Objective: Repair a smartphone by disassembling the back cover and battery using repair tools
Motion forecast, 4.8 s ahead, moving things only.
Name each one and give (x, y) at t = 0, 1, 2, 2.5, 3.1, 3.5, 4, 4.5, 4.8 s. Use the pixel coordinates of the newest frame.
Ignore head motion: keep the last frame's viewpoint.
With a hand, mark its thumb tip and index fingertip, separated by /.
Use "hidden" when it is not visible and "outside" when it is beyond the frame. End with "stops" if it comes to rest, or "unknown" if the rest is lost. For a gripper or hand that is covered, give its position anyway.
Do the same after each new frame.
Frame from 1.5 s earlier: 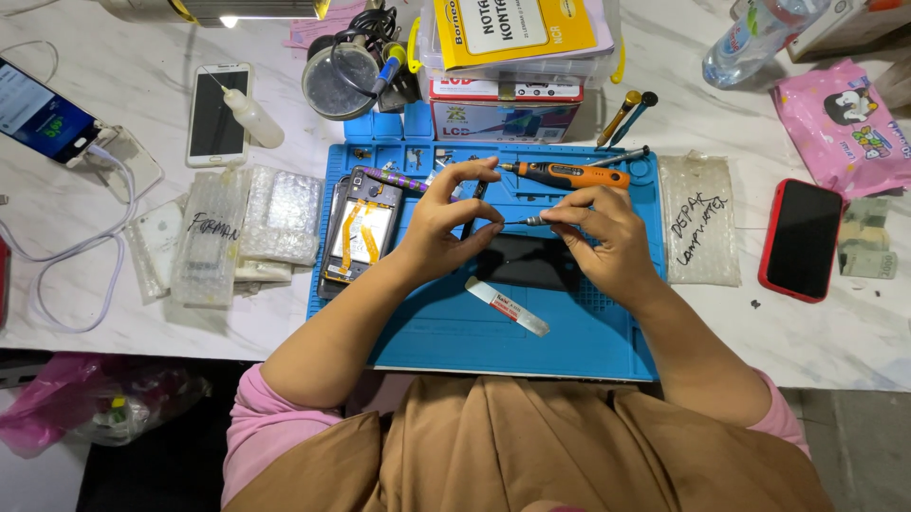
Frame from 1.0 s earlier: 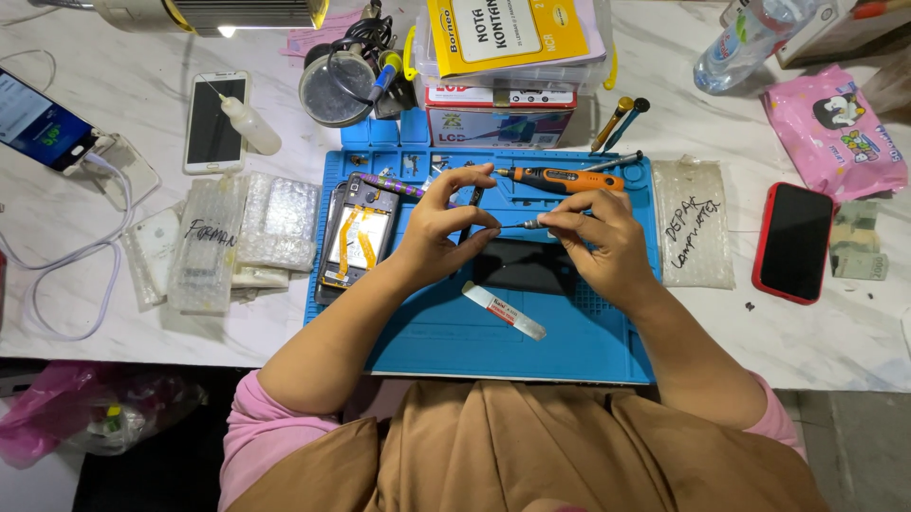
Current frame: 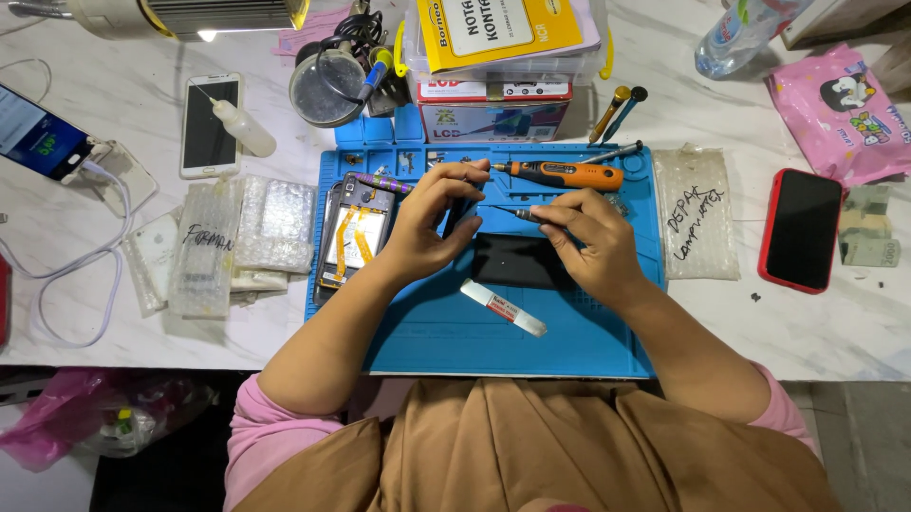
left hand: (481, 215)/(485, 196) (486, 217)/(486, 217) (482, 216)/(479, 217) (482, 215)/(479, 217) (482, 215)/(480, 218) (482, 215)/(481, 217) (460, 215)/(467, 169) (474, 223)/(484, 183) (479, 225)/(491, 187)

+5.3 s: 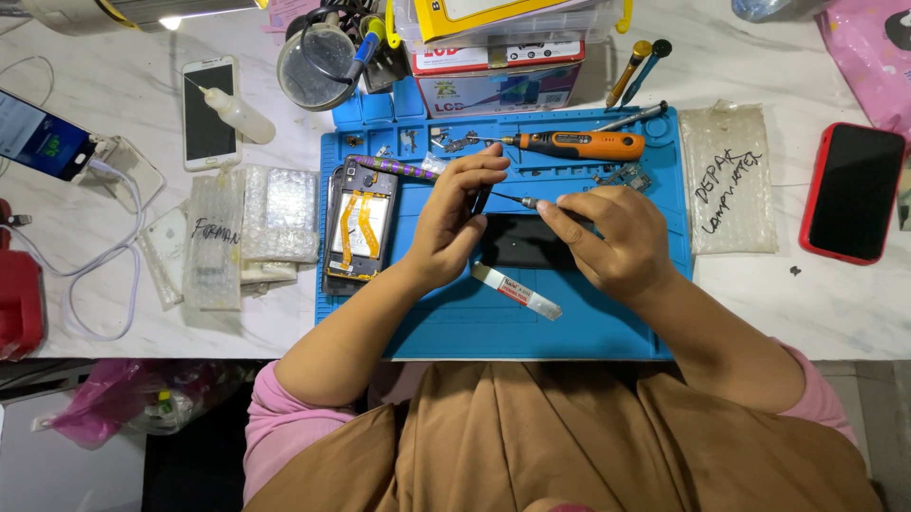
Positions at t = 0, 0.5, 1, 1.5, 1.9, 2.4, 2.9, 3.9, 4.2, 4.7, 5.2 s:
black smartphone: (477, 202) (480, 204) (482, 206) (483, 207) (484, 210) (481, 216) (448, 174) (465, 200) (474, 207) (476, 211) (485, 224)
silver precision screwdriver: (541, 206) (541, 211) (544, 215) (546, 216) (547, 217) (544, 217) (534, 263) hidden hidden (619, 168) (637, 182)
gray and white phone battery: hidden (515, 272) (515, 272) (515, 272) (515, 272) (515, 272) (505, 272) (569, 226) (578, 216) (577, 194) (586, 204)
left hand: (480, 210)/(504, 174) (479, 207)/(510, 180) (479, 208)/(510, 184) (482, 211)/(513, 187) (488, 215)/(514, 192) (492, 219)/(517, 194) (450, 185)/(443, 118) (444, 162)/(457, 125) (455, 170)/(471, 132) (455, 175)/(472, 137) (464, 188)/(483, 149)
right hand: (574, 207)/(536, 203) (555, 213)/(531, 203) (558, 213)/(555, 214) (549, 223)/(554, 214) (547, 224)/(554, 213) (543, 222)/(545, 221) (524, 274)/(520, 259) (620, 261)/(565, 208) (641, 244)/(571, 199) (599, 213)/(585, 173) (588, 218)/(605, 194)

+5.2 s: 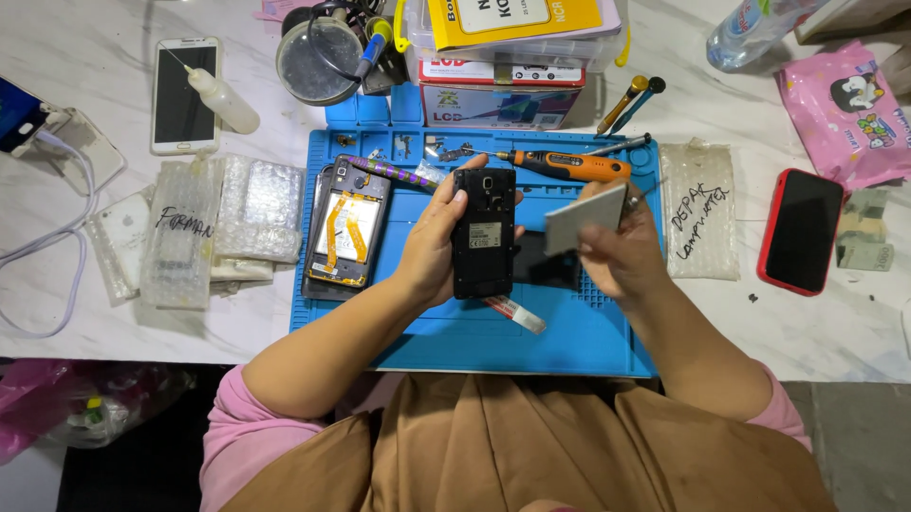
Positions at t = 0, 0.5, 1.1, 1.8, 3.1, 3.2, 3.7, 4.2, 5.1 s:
black smartphone: (484, 232) (480, 225) (485, 226) (478, 226) (454, 203) (458, 205) (459, 210) (460, 219) (479, 264)
silver precision screwdriver: (632, 202) (581, 258) (515, 254) (521, 255) (542, 249) (547, 255) (545, 254) (549, 237) (542, 222)
gray and white phone battery: (584, 219) (526, 263) (490, 240) (483, 247) (458, 219) (462, 223) (464, 226) (463, 236) (481, 277)
left hand: (467, 195)/(486, 158) (456, 200)/(470, 158) (448, 197)/(461, 161) (450, 197)/(465, 161) (463, 206)/(464, 136) (465, 211)/(469, 140) (472, 191)/(468, 144) (474, 201)/(472, 150) (511, 220)/(516, 218)
right hand: (583, 233)/(601, 211) (531, 260)/(534, 232) (492, 279)/(496, 215) (497, 279)/(498, 225) (556, 246)/(544, 243) (568, 252)/(542, 250) (563, 252)/(542, 245) (561, 237)/(556, 234) (554, 222)/(541, 205)

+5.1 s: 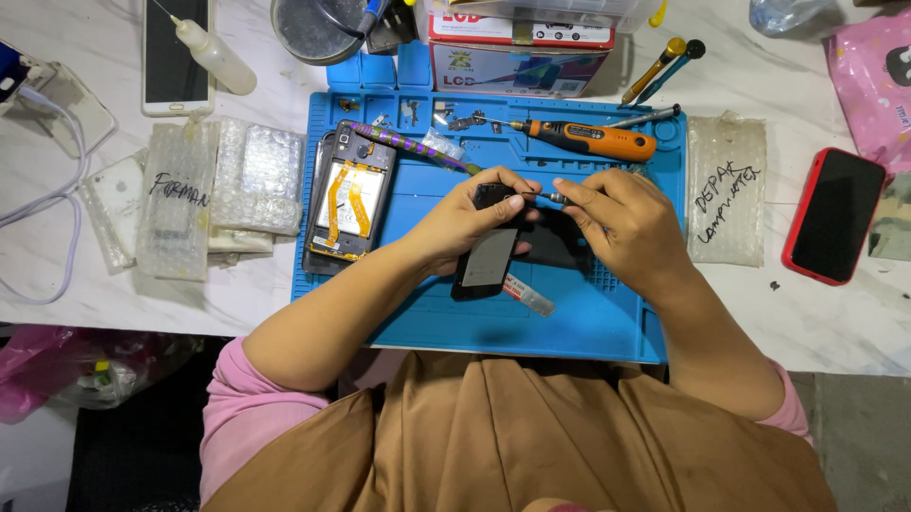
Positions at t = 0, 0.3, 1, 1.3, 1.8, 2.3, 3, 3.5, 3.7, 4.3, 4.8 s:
black smartphone: (488, 243) (488, 242) (487, 240) (487, 240) (469, 208) (467, 205) (466, 206) (461, 203) (459, 201) (458, 206) (459, 211)
silver precision screwdriver: (558, 201) (558, 201) (558, 200) (557, 200) (522, 247) (509, 253) (510, 253) (504, 258) (503, 257) (499, 264) (501, 265)
gray and white phone battery: (490, 257) (490, 256) (490, 253) (490, 253) (472, 217) (470, 214) (469, 213) (464, 209) (462, 208) (461, 212) (464, 220)
left hand: (524, 198)/(530, 196) (523, 191)/(529, 194) (522, 193)/(523, 193) (521, 193)/(523, 191) (462, 140)/(479, 140) (450, 139)/(470, 135) (445, 138)/(466, 136) (436, 138)/(453, 132) (435, 139)/(451, 130) (443, 164)/(457, 146) (453, 176)/(468, 156)
right hand: (571, 201)/(558, 181) (572, 202)/(559, 182) (572, 203)/(557, 182) (577, 201)/(556, 182) (539, 240)/(520, 228) (528, 246)/(509, 238) (530, 246)/(509, 238) (523, 250)/(503, 244) (527, 246)/(505, 243) (516, 267)/(504, 256) (520, 260)/(527, 269)

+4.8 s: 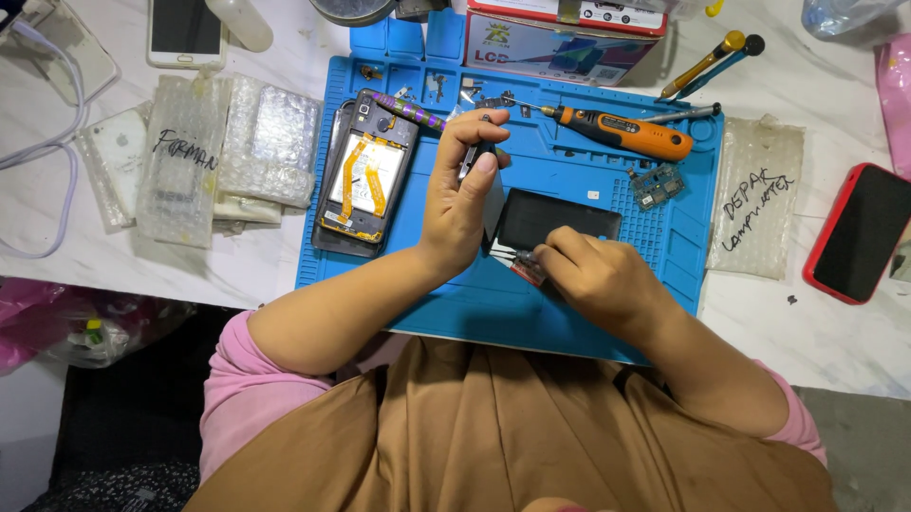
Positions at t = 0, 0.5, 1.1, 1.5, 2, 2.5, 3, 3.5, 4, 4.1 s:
black smartphone: (490, 196) (490, 197) (492, 199) (492, 198) (480, 182) (457, 140) (512, 206) (597, 154) (619, 202) (607, 199)
silver precision screwdriver: (525, 256) (523, 258) (524, 260) (523, 258) (539, 243) (598, 186) (606, 186) stops
gray and white phone battery: (494, 206) (494, 209) (490, 201) (487, 196) (483, 189) (466, 155) (517, 223) (593, 175) (605, 229) (599, 222)
left hand: (488, 158)/(504, 137) (488, 158)/(505, 140) (492, 158)/(509, 141) (492, 157)/(508, 140) (453, 127)/(479, 112) (388, 78)/(429, 46) (452, 136)/(510, 116) (574, 222)/(564, 203) (575, 255)/(552, 244) (574, 249)/(558, 239)
right hand: (543, 253)/(549, 262) (527, 267)/(536, 255) (533, 267)/(541, 262) (530, 267)/(540, 261) (544, 249)/(547, 239) (603, 194)/(604, 180) (531, 276)/(526, 252) (591, 223)/(599, 207) (596, 210)/(611, 253) (585, 214)/(595, 248)

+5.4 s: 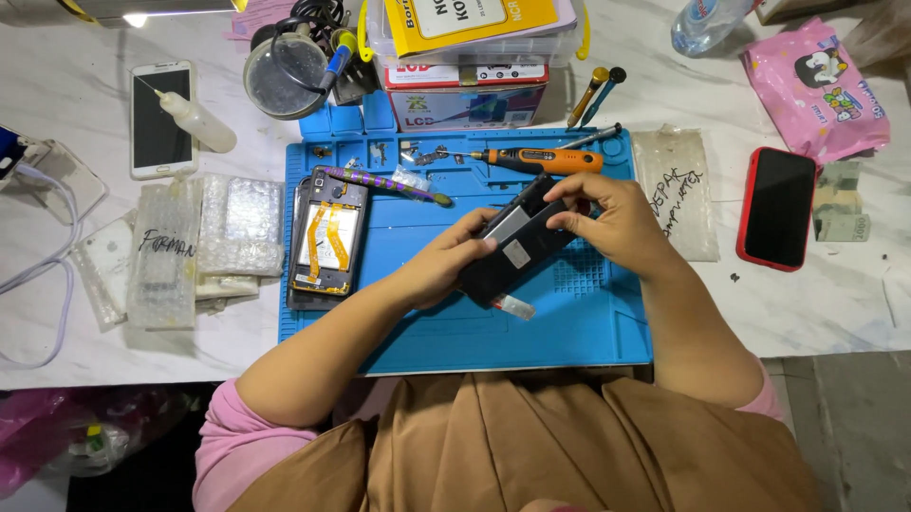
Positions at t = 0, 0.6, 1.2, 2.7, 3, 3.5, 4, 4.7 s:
black smartphone: (508, 232) (520, 238) (526, 237) (527, 239) (529, 237) (550, 223) (558, 204) (557, 218)
dark phone back cover: (521, 252) (517, 239) (523, 238) (521, 242) (525, 241) (539, 229) (533, 216) (532, 231)
left hand: (493, 242)/(511, 221) (503, 271)/(527, 227) (504, 260)/(517, 225) (501, 254)/(514, 245) (503, 255)/(516, 247) (499, 246)/(494, 265) (511, 263)/(517, 221) (509, 281)/(518, 257)
right hand: (546, 218)/(547, 196) (545, 197)/(560, 172) (566, 202)/(576, 237) (559, 226)/(588, 248) (568, 220)/(574, 246) (566, 227)/(546, 207) (530, 250)/(517, 238) (574, 194)/(571, 169)

